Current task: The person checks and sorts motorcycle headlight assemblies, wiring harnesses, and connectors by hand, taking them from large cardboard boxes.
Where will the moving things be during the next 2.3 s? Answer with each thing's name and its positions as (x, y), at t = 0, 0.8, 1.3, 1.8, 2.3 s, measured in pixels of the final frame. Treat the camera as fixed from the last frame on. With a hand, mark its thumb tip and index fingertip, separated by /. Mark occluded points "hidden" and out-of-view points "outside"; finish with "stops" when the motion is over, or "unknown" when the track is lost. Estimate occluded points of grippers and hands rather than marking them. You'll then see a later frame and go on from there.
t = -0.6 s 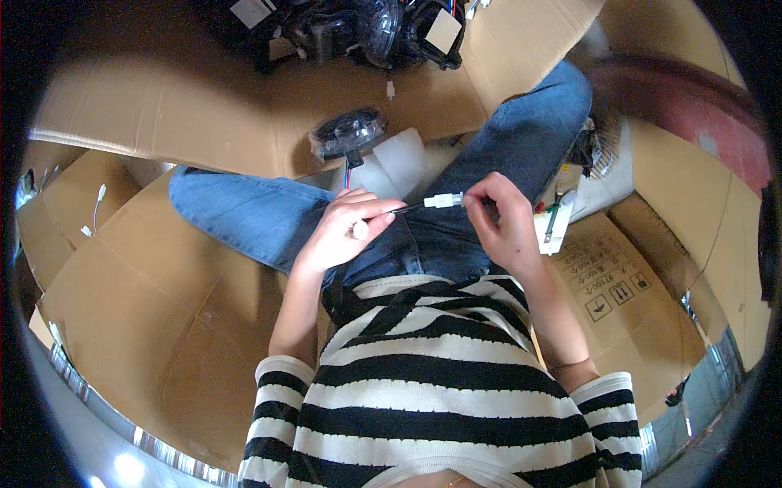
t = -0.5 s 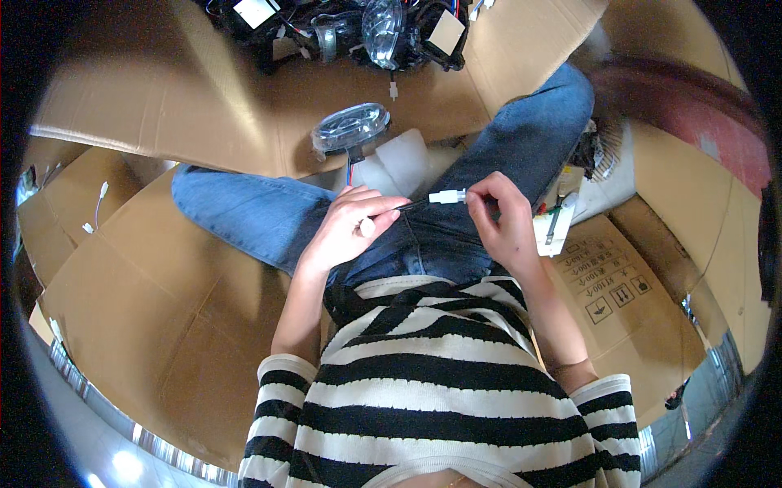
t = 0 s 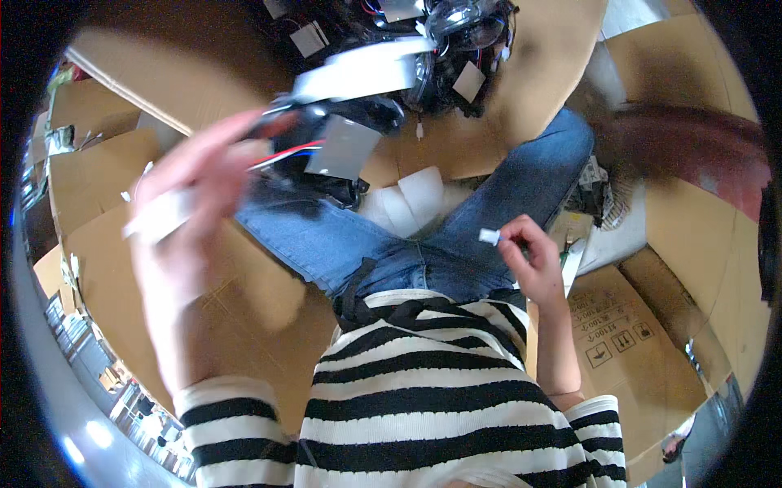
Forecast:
black headlight assembly with wires: (313, 44) (313, 44) (301, 48) (299, 40) (380, 146)
small white test connector: (490, 237) (455, 249) (458, 229) (459, 220) (446, 239)
left hand: (236, 160)/(248, 122) (117, 174)/(122, 171) (297, 43)/(279, 48) (295, 43)/(291, 45) (369, 170)/(375, 167)
right hand: (502, 243)/(501, 242) (469, 251)/(473, 248) (471, 229)/(475, 230) (472, 221)/(475, 222) (462, 240)/(464, 237)

